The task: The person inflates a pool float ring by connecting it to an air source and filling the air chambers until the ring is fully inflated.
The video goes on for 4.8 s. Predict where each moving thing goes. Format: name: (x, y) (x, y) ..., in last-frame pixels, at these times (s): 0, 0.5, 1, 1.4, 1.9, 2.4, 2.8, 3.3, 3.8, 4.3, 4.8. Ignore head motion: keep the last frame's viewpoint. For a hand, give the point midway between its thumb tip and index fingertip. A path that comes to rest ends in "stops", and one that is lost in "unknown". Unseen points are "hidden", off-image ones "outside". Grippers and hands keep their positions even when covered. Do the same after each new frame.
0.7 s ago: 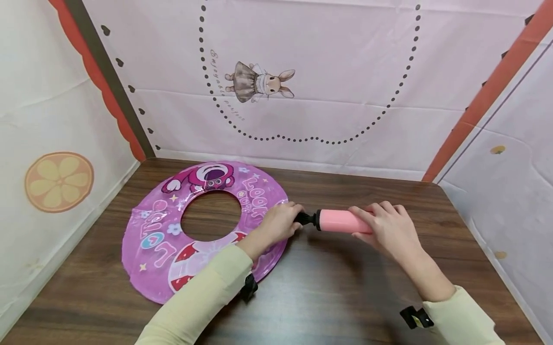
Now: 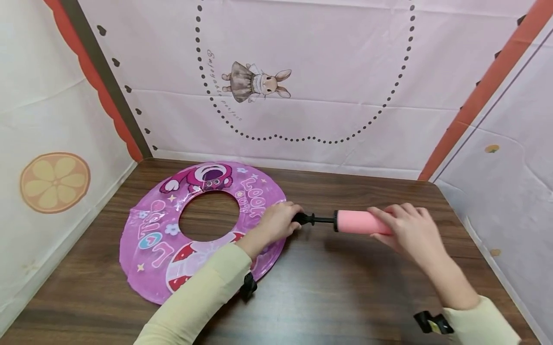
pink hand air pump: (356, 222) (339, 220) (384, 220) (340, 219) (345, 219) (367, 220) (335, 219) (354, 222) (348, 224) (341, 220) (381, 217)
right hand: (367, 222) (347, 221) (404, 223) (349, 220) (357, 221) (384, 222) (342, 220) (367, 225) (361, 228) (351, 222) (401, 220)

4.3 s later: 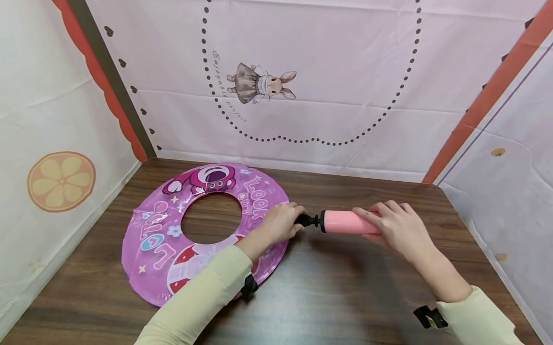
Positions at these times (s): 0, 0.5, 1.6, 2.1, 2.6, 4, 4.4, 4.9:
pink hand air pump: (346, 222) (386, 220) (377, 220) (344, 217) (348, 220) (358, 221) (376, 221) (337, 219)
right hand: (356, 224) (408, 223) (399, 222) (355, 219) (357, 221) (375, 221) (397, 222) (345, 220)

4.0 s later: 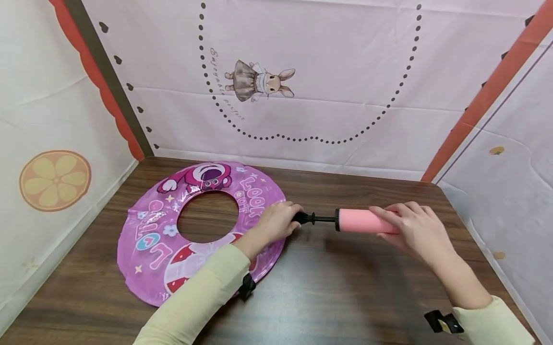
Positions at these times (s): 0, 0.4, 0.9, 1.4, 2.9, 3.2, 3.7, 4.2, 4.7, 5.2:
pink hand air pump: (357, 220) (375, 221) (335, 218) (356, 221) (371, 219) (361, 221) (336, 221) (376, 218) (344, 216) (348, 219)
right hand: (374, 221) (396, 222) (343, 220) (372, 221) (392, 220) (376, 221) (344, 222) (398, 219) (354, 218) (358, 220)

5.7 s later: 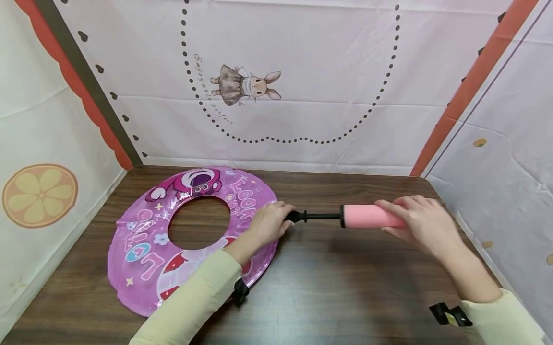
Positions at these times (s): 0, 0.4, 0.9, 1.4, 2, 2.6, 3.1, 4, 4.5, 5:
pink hand air pump: (359, 216) (332, 217) (344, 216) (359, 220) (331, 218) (372, 216) (329, 217) (348, 219) (327, 217) (364, 215)
right hand: (379, 216) (340, 217) (358, 217) (376, 220) (340, 218) (390, 217) (338, 216) (361, 218) (336, 218) (385, 216)

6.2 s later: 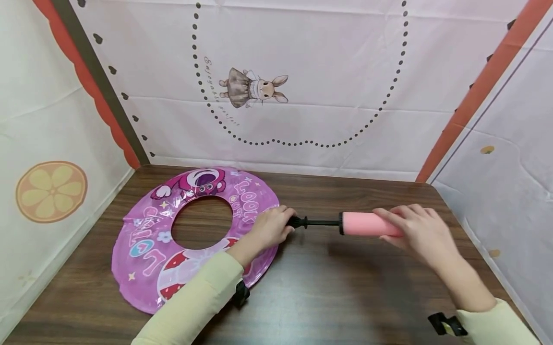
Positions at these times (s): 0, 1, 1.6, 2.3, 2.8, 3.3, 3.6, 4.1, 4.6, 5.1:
pink hand air pump: (359, 223) (330, 221) (375, 218) (333, 220) (378, 220) (333, 222) (331, 222) (373, 221) (333, 222) (340, 223)
right hand: (377, 224) (338, 221) (396, 220) (341, 220) (397, 222) (341, 222) (339, 223) (390, 221) (340, 222) (351, 223)

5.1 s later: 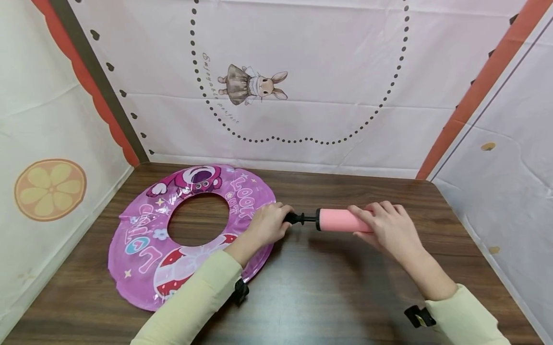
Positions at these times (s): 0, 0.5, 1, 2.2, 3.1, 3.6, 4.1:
pink hand air pump: (340, 220) (368, 218) (329, 217) (334, 215) (379, 216) (334, 216) (345, 217)
right hand: (350, 221) (381, 221) (337, 217) (342, 217) (399, 218) (342, 218) (357, 219)

